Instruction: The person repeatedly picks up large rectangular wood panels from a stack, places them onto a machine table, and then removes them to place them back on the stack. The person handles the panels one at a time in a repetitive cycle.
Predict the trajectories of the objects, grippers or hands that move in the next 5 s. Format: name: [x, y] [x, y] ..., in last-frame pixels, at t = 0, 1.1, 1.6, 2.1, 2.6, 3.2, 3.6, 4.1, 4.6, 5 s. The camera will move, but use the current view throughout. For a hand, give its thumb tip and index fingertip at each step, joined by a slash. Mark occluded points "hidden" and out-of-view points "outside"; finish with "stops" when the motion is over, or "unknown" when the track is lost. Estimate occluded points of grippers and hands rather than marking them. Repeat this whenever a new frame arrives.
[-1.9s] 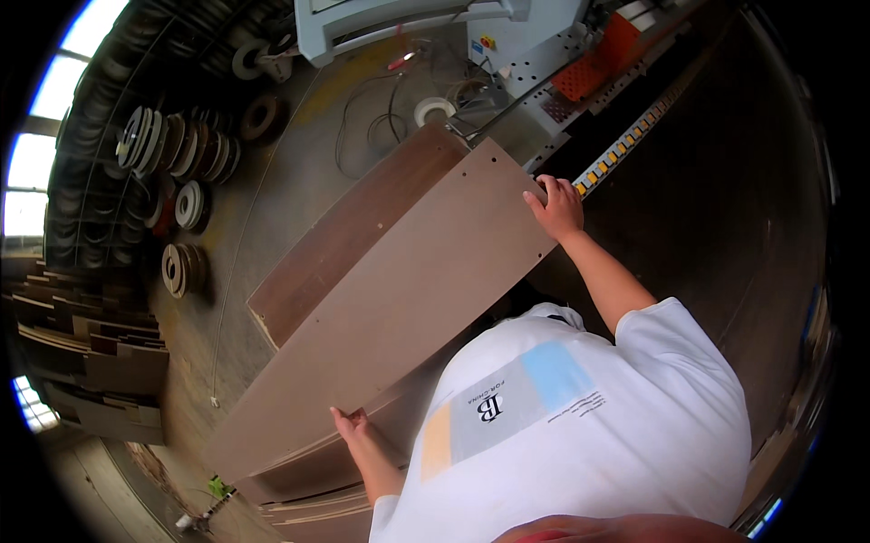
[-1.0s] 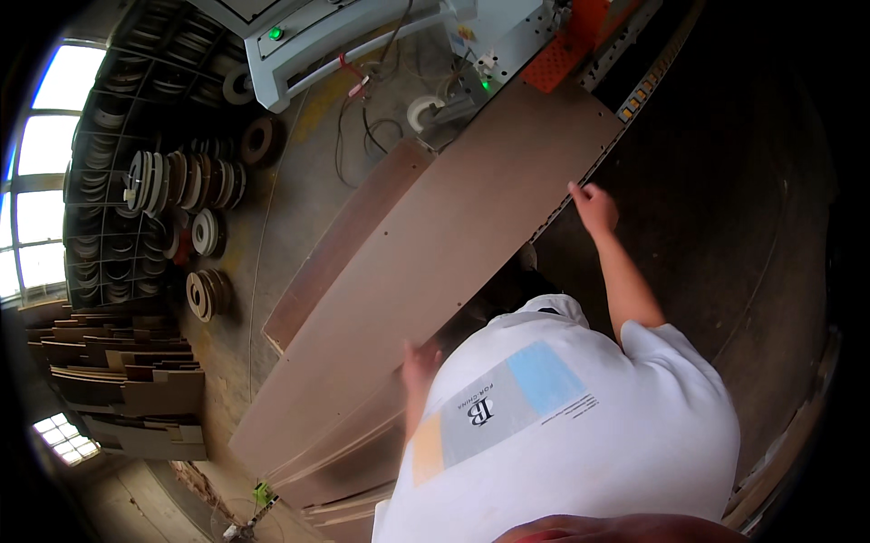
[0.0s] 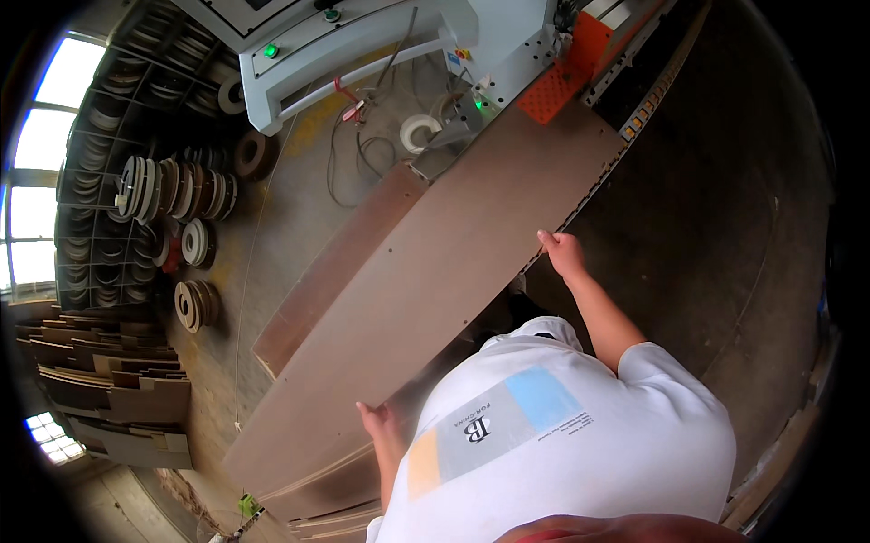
long brown wood panel: [432, 271] [431, 280] [410, 318] [417, 299] [401, 319] [444, 279] [488, 207] [501, 224] [540, 168] [572, 163]
left hand: [358, 405]/[367, 395] [447, 338]/[457, 337] [380, 391]/[396, 389] [417, 358]/[431, 360] [395, 381]/[413, 379] [433, 356]/[428, 346] [339, 397]/[323, 399] [447, 305]/[419, 286] [344, 349]/[319, 349] [397, 381]/[374, 376]
right hand: [541, 233]/[548, 251] [593, 160]/[599, 177] [498, 280]/[513, 292] [530, 238]/[539, 253] [517, 251]/[532, 265] [521, 245]/[530, 260] [537, 229]/[547, 244] [481, 300]/[496, 311] [521, 249]/[527, 265] [499, 266]/[511, 282]

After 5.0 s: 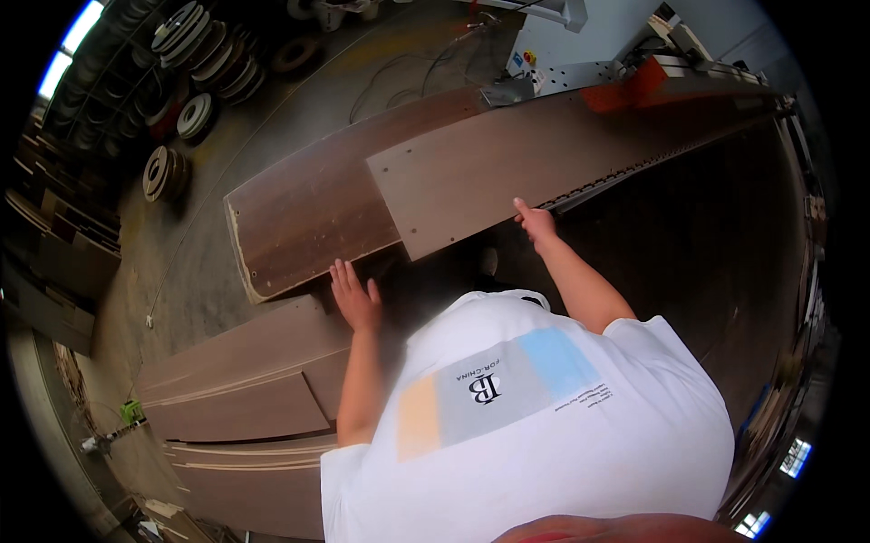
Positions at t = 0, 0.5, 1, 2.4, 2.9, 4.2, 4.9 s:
long brown wood panel: [612, 136] [634, 130] [663, 126] [686, 127] hidden hidden hidden
left hand: [370, 279]/[350, 263] [401, 364]/[394, 359] [418, 304]/[411, 304] [447, 347]/[442, 346] [397, 382]/[401, 379] [323, 408]/[332, 407] [367, 418]/[372, 411]
right hand: [517, 201]/[519, 222] [482, 222]/[483, 240] [518, 203]/[518, 221] unknown

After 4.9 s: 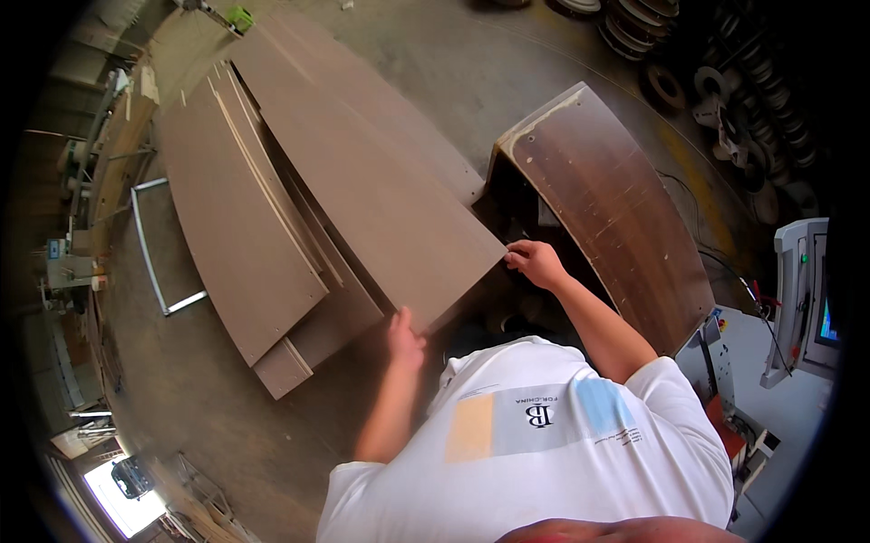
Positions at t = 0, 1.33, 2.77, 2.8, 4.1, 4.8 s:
shorter brown wood panel: [367, 190] [631, 189] [681, 349] [682, 349] [688, 388] [687, 389]
left hand: [403, 309]/[410, 308] [447, 164]/[460, 169] [537, 217]/[537, 227] [536, 219]/[537, 229] [590, 313]/[587, 318] [498, 307]/[493, 301]
right hand: [510, 256]/[508, 252] [690, 284]/[678, 292] [641, 389]/[625, 390] [642, 389]/[627, 391] [664, 430]/[650, 431] [657, 409]/[640, 416]

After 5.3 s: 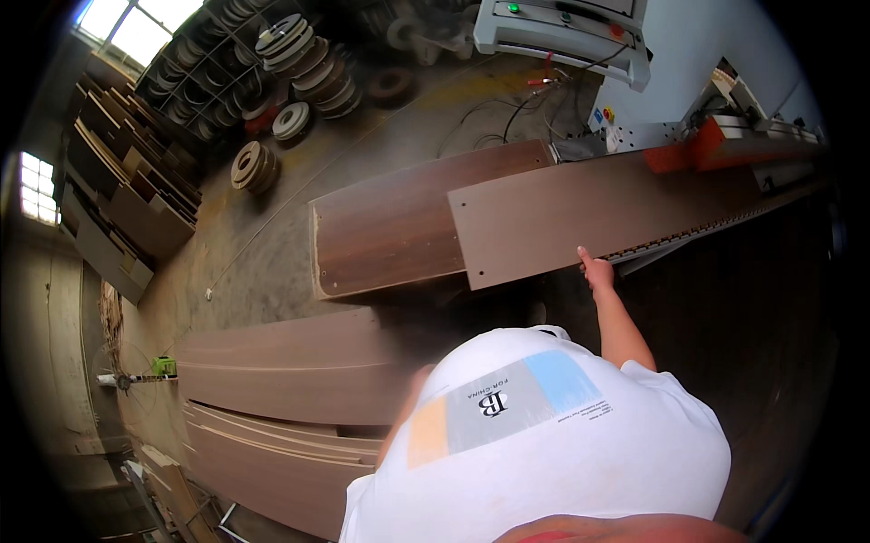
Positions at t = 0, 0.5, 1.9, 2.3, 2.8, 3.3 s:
shorter brown wood panel: [625, 204] [652, 198] [725, 192] [746, 207] hidden hidden
left hand: [436, 371]/[435, 369] [428, 381]/[430, 381] [490, 371]/[485, 371] [492, 398]/[490, 398] [479, 408]/[482, 407] [453, 413]/[460, 412]
right hand: [580, 249]/[585, 271] [545, 260]/[549, 277] [659, 223]/[655, 235] [627, 252]/[613, 267] [562, 297]/[577, 304] [582, 312]/[595, 311]

